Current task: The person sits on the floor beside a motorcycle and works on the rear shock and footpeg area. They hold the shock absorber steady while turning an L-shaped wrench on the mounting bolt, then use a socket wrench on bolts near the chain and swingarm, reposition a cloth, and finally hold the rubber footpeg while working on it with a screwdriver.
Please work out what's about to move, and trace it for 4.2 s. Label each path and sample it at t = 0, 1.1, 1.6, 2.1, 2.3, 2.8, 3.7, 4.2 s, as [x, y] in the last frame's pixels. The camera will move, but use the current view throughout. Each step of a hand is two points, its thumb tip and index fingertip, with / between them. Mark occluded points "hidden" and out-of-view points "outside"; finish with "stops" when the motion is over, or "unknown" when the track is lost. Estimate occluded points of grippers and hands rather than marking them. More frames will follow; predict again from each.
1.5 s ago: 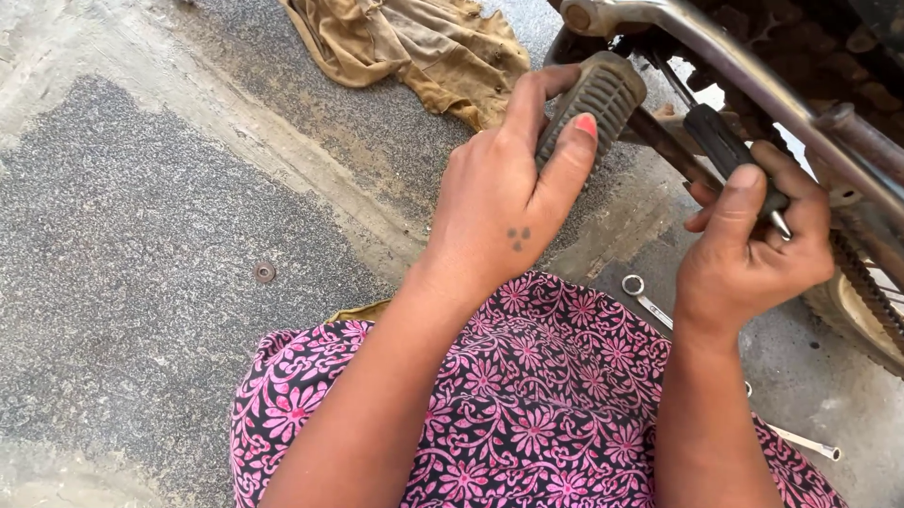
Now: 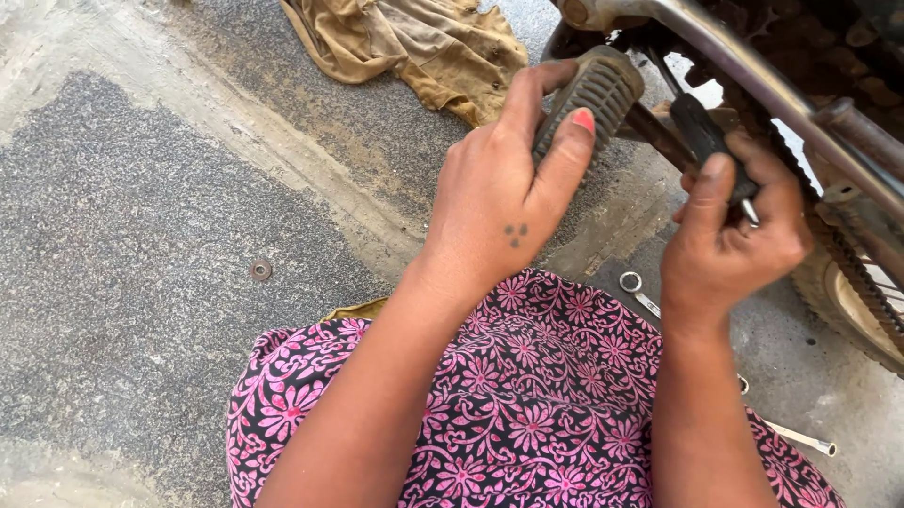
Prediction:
right hand: [721, 152]/[733, 140] [717, 145]/[734, 131] [724, 145]/[737, 134] [717, 145]/[732, 133] [721, 149]/[734, 134] [733, 156]/[745, 142] [730, 155]/[749, 141] [710, 174]/[721, 150]

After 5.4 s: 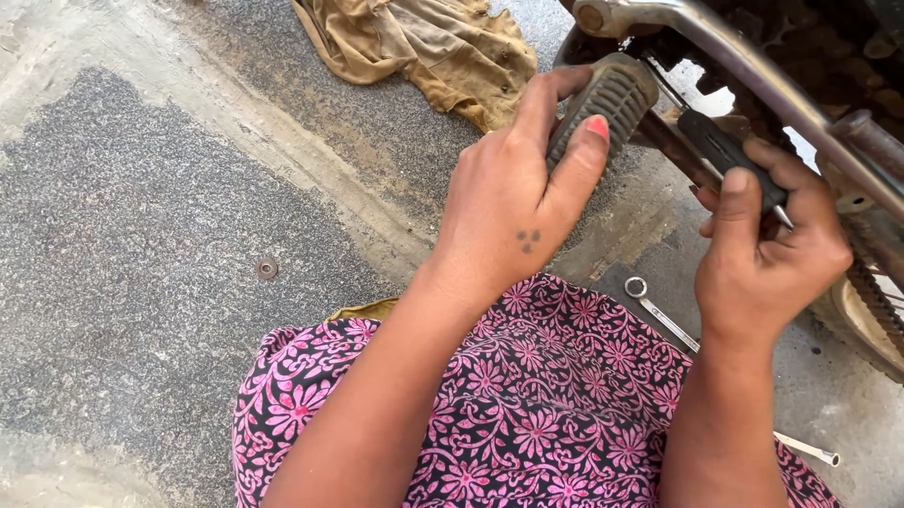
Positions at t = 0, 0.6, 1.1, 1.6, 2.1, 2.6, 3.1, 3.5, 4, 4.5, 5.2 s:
black-handled screwdriver: [715, 144] [718, 139] [716, 144] [715, 145] [722, 154] [709, 151] [720, 148] [732, 130] [747, 143] [743, 147] [743, 151]
right hand: [739, 167]/[752, 153] [732, 163]/[749, 147] [737, 167]/[749, 152] [720, 170]/[739, 153] [730, 181]/[749, 165] [714, 180]/[726, 168] [730, 182]/[737, 166] [767, 166]/[746, 153] [793, 174]/[773, 157] [801, 174]/[771, 171] [771, 193]/[786, 178]

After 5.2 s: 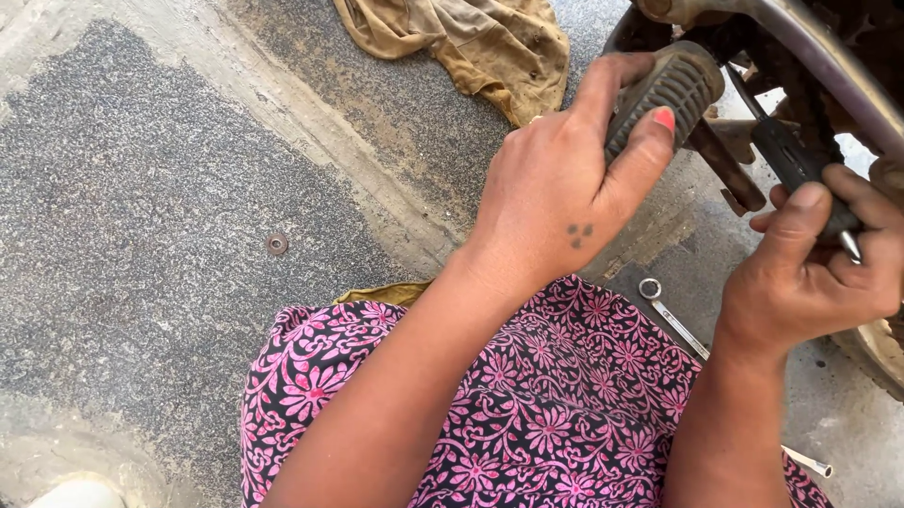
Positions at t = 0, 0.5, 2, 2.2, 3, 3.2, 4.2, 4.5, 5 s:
black-handled screwdriver: [788, 158] [775, 154] [765, 147] [772, 147] [746, 149] [776, 148] [786, 140] [775, 140] [777, 142]
left hand: [663, 127]/[638, 60] [667, 125]/[637, 60] [662, 126]/[630, 61] [662, 126]/[631, 65] [663, 124]/[631, 65] [665, 126]/[634, 58] [653, 126]/[627, 62] [660, 125]/[624, 69] [654, 126]/[618, 69]
right hand: [815, 202]/[829, 188] [795, 189]/[808, 179] [781, 185]/[790, 173] [783, 180]/[796, 162] [768, 166]/[783, 161] [803, 189]/[811, 174] [804, 189]/[809, 173] [793, 188]/[808, 160] [801, 190]/[805, 167]

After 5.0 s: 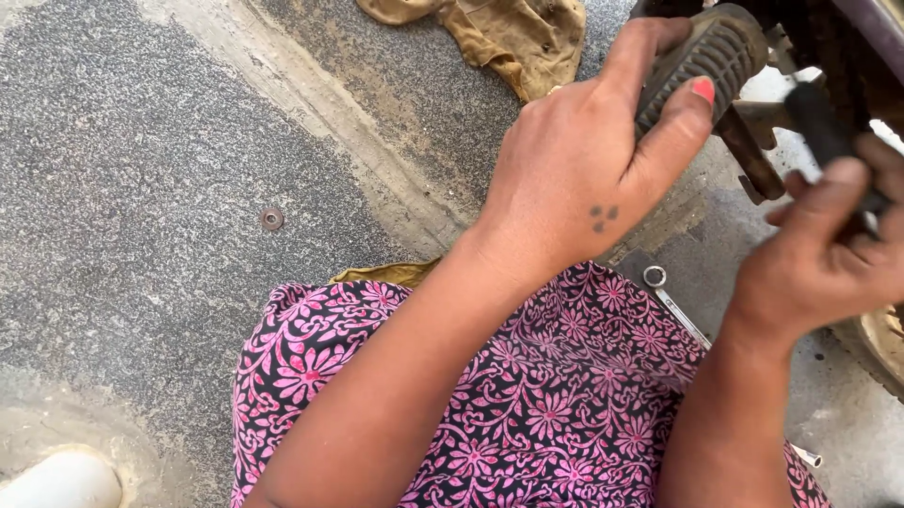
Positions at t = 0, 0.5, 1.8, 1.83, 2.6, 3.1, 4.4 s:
black-handled screwdriver: [822, 127] [798, 138] [755, 148] [741, 146] [773, 153] [783, 143] [768, 162]
left hand: [706, 103]/[666, 33] [708, 105]/[666, 34] [696, 110]/[658, 41] [696, 109]/[660, 38] [701, 117]/[663, 48] [712, 112]/[666, 110] [711, 112]/[651, 147]
right hand: [844, 181]/[849, 156] [816, 173]/[838, 153] [742, 171]/[783, 127] [740, 180]/[777, 135] [770, 186]/[800, 144] [782, 170]/[797, 134] [757, 181]/[770, 149]

